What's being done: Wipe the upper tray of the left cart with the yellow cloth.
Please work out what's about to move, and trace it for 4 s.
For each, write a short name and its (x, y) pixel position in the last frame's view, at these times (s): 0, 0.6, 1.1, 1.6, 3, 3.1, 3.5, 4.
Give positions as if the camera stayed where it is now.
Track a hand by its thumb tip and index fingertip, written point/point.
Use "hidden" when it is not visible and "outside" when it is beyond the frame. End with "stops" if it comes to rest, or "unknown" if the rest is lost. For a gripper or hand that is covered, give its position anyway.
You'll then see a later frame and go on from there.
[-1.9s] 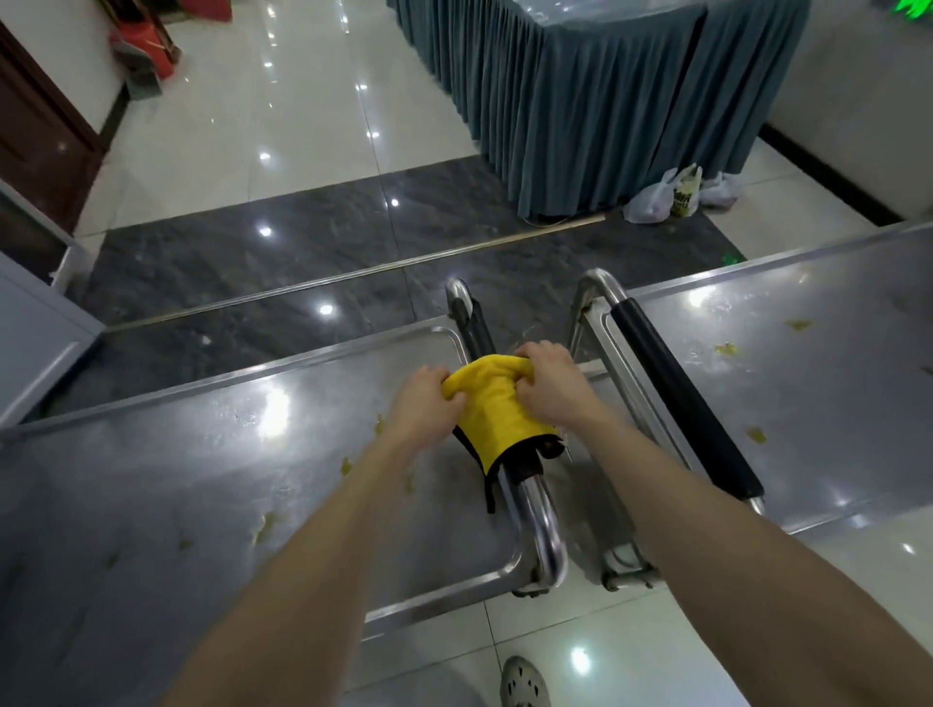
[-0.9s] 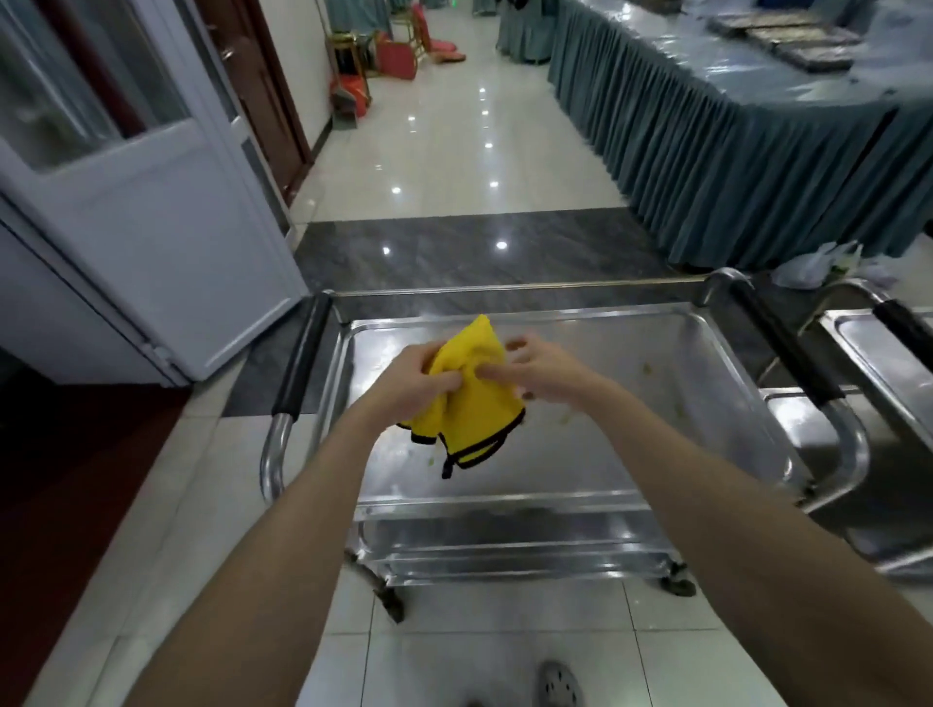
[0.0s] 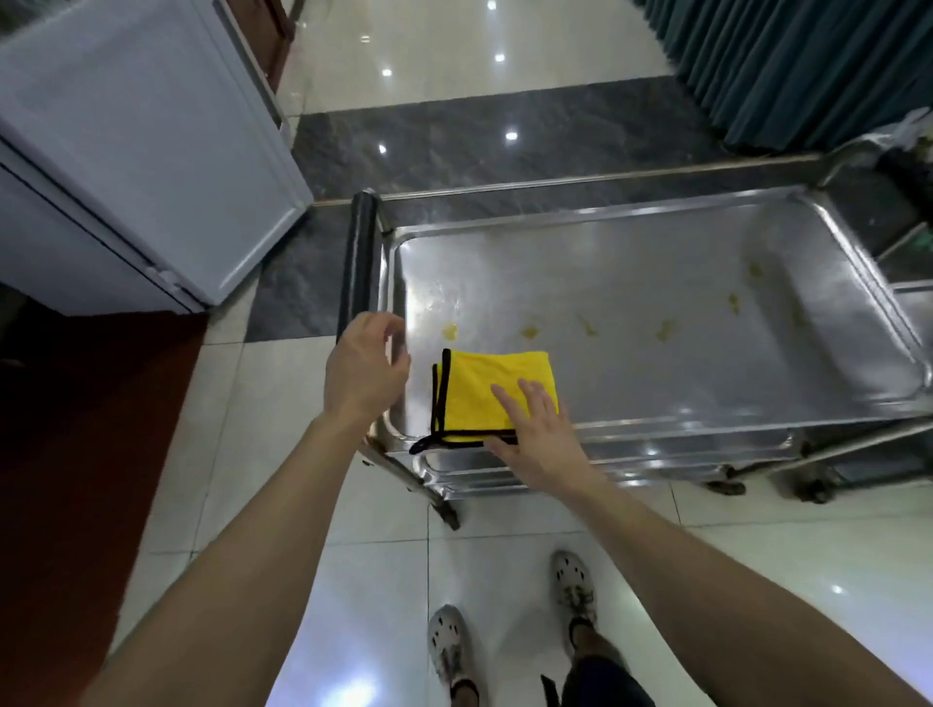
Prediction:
yellow cloth with black trim: (493, 394) (489, 399) (443, 257) (447, 373) (468, 400) (508, 392) (486, 256) (462, 399)
left hand: (401, 348)/(403, 330) (374, 275)/(351, 242) (369, 280)/(347, 241) (379, 287)/(350, 241) (367, 314)/(349, 241) (370, 316)/(349, 242) (366, 312)/(344, 242) (366, 307)/(348, 236)
right hand: (489, 439)/(499, 385) (445, 415)/(462, 374) (402, 262)/(417, 236) (406, 386)/(416, 348) (436, 420)/(438, 383) (471, 410)/(477, 371) (447, 259)/(464, 240) (433, 425)/(426, 391)

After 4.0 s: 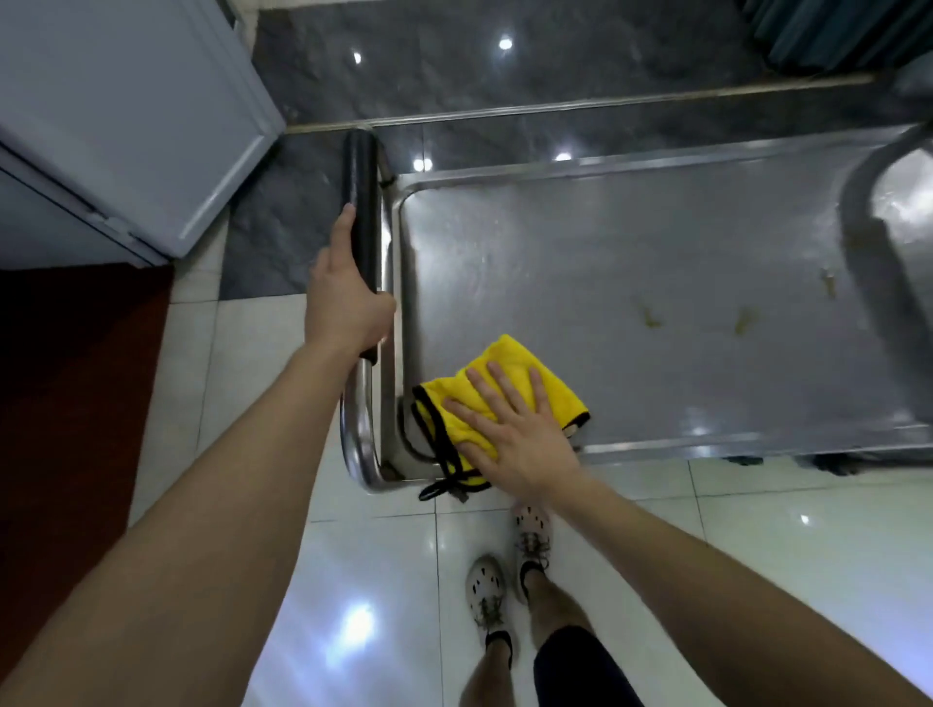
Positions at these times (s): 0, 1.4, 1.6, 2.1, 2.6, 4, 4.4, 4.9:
yellow cloth with black trim: (496, 408) (646, 274) (690, 370) (587, 226) (678, 197) (844, 370) (865, 255) (817, 179)
left hand: (375, 299)/(346, 201) (594, 392)/(547, 286) (602, 394)/(550, 287) (596, 392)/(549, 290) (598, 389)/(551, 282) (763, 366)/(738, 255) (750, 368)/(703, 260) (750, 365)/(703, 252)
right hand: (462, 443)/(452, 399) (608, 299)/(603, 262) (659, 408)/(641, 362) (553, 260)/(539, 227) (647, 224)/(625, 192) (813, 409)/(800, 358) (808, 284)/(809, 239) (770, 192)/(769, 162)

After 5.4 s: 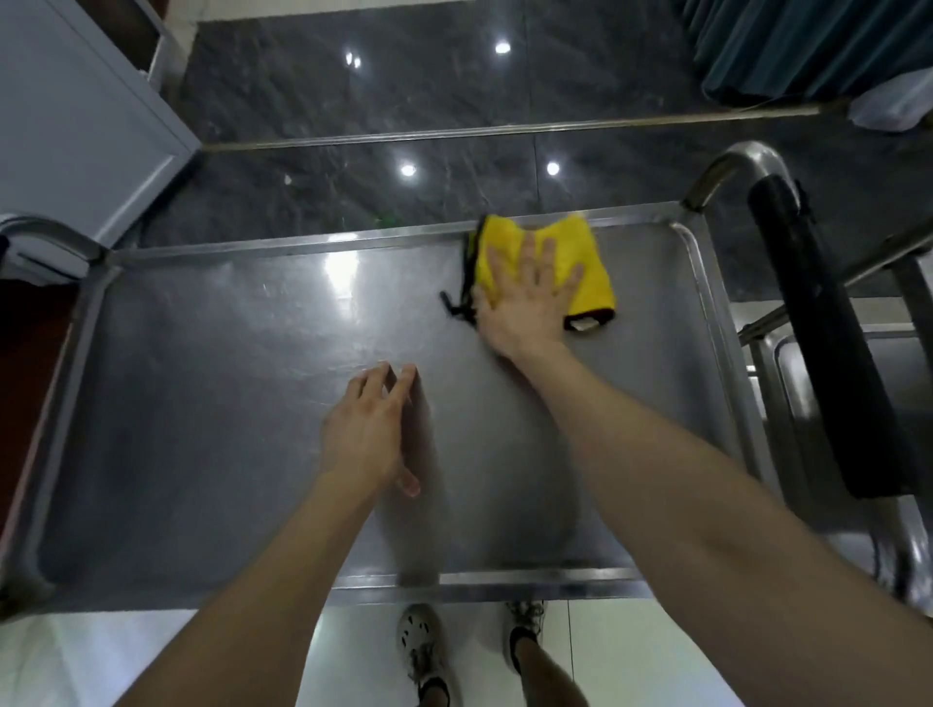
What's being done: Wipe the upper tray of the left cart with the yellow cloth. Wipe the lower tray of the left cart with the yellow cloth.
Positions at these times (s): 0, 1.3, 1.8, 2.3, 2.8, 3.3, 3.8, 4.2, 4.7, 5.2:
yellow cloth with black trim: (541, 271) (471, 320) (413, 493) (699, 501) (518, 558) (357, 687) outside (246, 636) (293, 524) (294, 528)
left hand: (433, 495)/(411, 355) (337, 442)/(302, 345) (334, 439)/(305, 352) (415, 544)/(400, 528) (461, 552)/(422, 523) outside outside (186, 616)/(183, 607) (190, 577)/(158, 591) (168, 522)/(177, 541)
right hand: (481, 286)/(497, 247) (425, 343)/(437, 297) (358, 534)/(365, 477) (626, 502)/(657, 450) (589, 542)/(615, 504) (390, 663)/(407, 664) outside (290, 616)/(315, 597) (281, 532)/(298, 498) (251, 548)/(281, 497)

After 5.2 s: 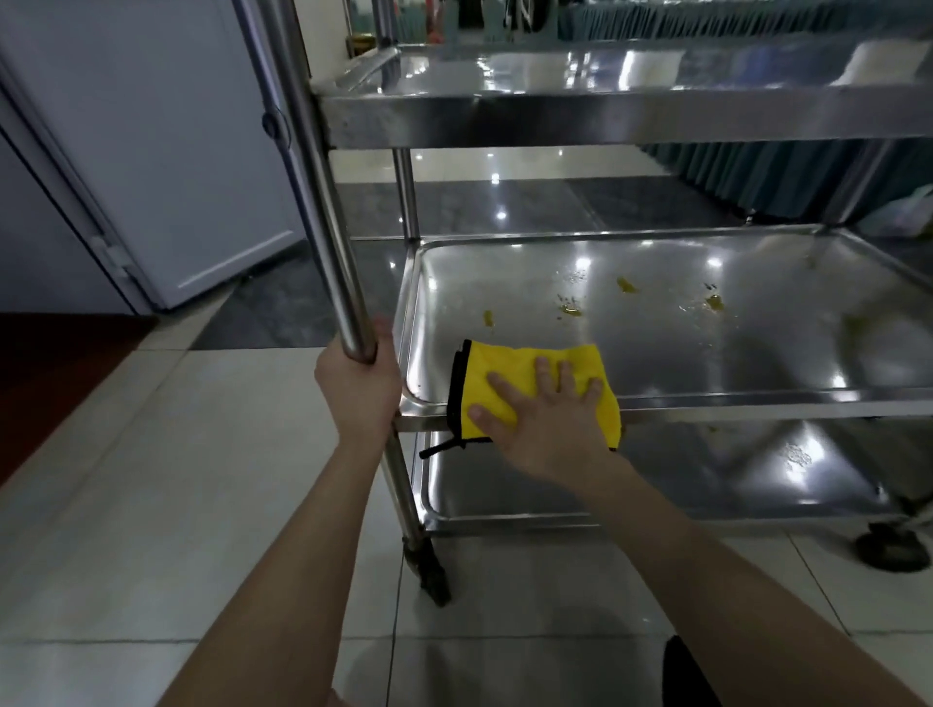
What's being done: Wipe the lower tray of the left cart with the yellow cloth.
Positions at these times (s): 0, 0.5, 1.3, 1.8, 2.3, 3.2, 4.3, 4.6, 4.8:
yellow cloth with black trim: (534, 394) (472, 311) (463, 342) (611, 356) (632, 355) (727, 332) (703, 313) (894, 330) (889, 330)
left hand: (380, 328)/(392, 351) (376, 316)/(372, 360) (362, 312)/(359, 355) (388, 353)/(353, 326) (501, 334)/(471, 321) (506, 336)/(473, 309) (682, 316)/(631, 287) (677, 309)/(626, 286) (778, 311)/(719, 286)
right hand: (479, 407)/(497, 372) (420, 325)/(436, 299) (411, 357)/(419, 324) (557, 359)/(574, 328) (583, 359)/(599, 323) (675, 327)/(684, 302) (656, 315)/(655, 294) (837, 318)/(847, 301) (830, 316)/(839, 298)

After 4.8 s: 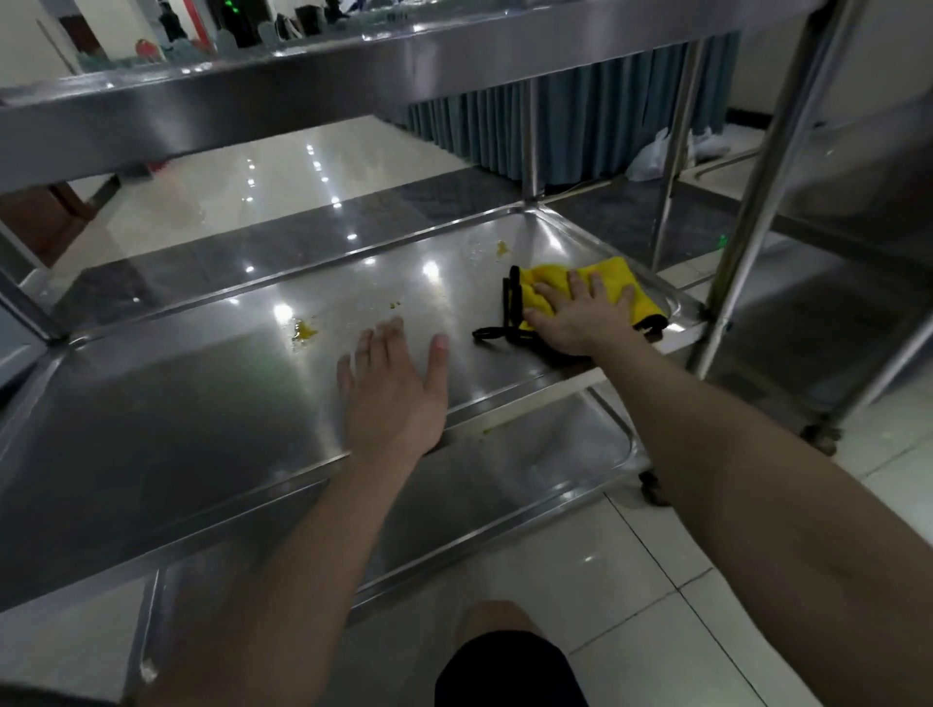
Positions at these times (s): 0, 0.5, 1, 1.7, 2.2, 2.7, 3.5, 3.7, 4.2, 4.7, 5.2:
yellow cloth with black trim: (583, 303) (596, 307) (498, 306) (604, 291) (501, 331) (337, 341) (236, 377) (232, 421) (171, 439) (65, 417) (154, 471)
left hand: (435, 338)/(391, 318) (444, 351)/(401, 332) (423, 346)/(391, 319) (426, 340)/(390, 314) (269, 379)/(252, 364) (196, 412)/(157, 391) (57, 447)/(6, 427) (27, 442)/(5, 424) outside outside outside
right hand: (527, 308)/(541, 282) (551, 318)/(553, 290) (469, 322)/(462, 297) (563, 299)/(573, 268) (451, 347)/(456, 309) (282, 369)/(291, 337) (171, 408)/(182, 373) (167, 455)/(174, 416) (82, 491)/(101, 445) outside (117, 536)/(82, 485)

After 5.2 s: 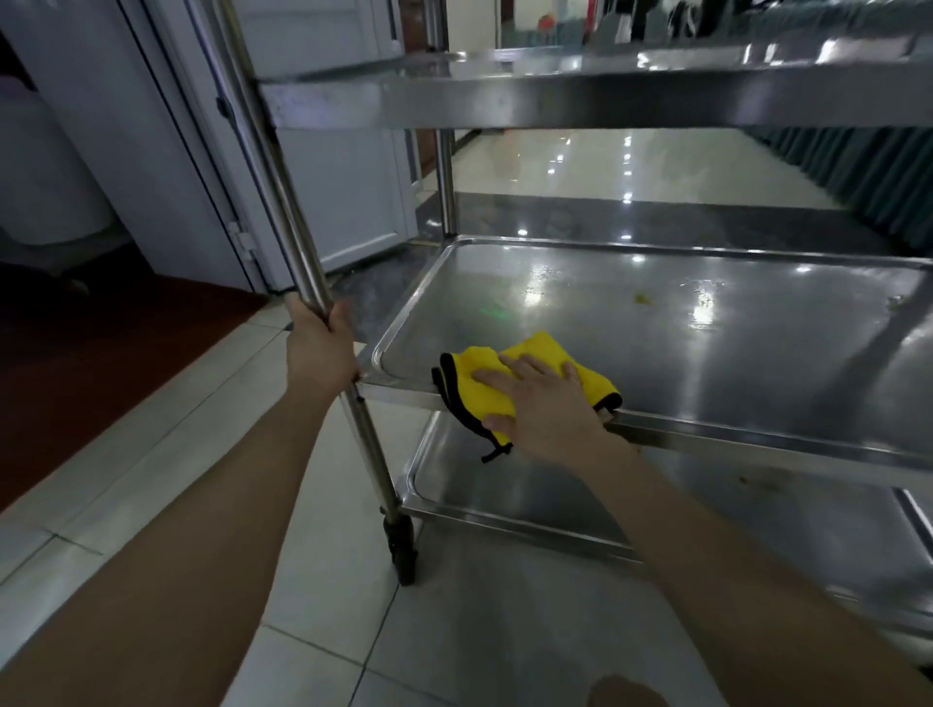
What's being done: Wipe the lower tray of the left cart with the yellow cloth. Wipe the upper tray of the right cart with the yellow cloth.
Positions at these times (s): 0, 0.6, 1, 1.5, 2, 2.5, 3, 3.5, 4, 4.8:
yellow cloth with black trim: (522, 386) (512, 410) outside outside outside outside outside outside (632, 18) (810, 49)
left hand: (337, 303)/(321, 311) (343, 376)/(323, 368) outside outside outside outside outside outside (722, 1)/(734, 3) (845, 74)/(851, 75)
right hand: (482, 418)/(475, 368) (506, 445)/(481, 399) outside outside outside outside outside outside (642, 7)/(648, 3) (812, 23)/(821, 15)

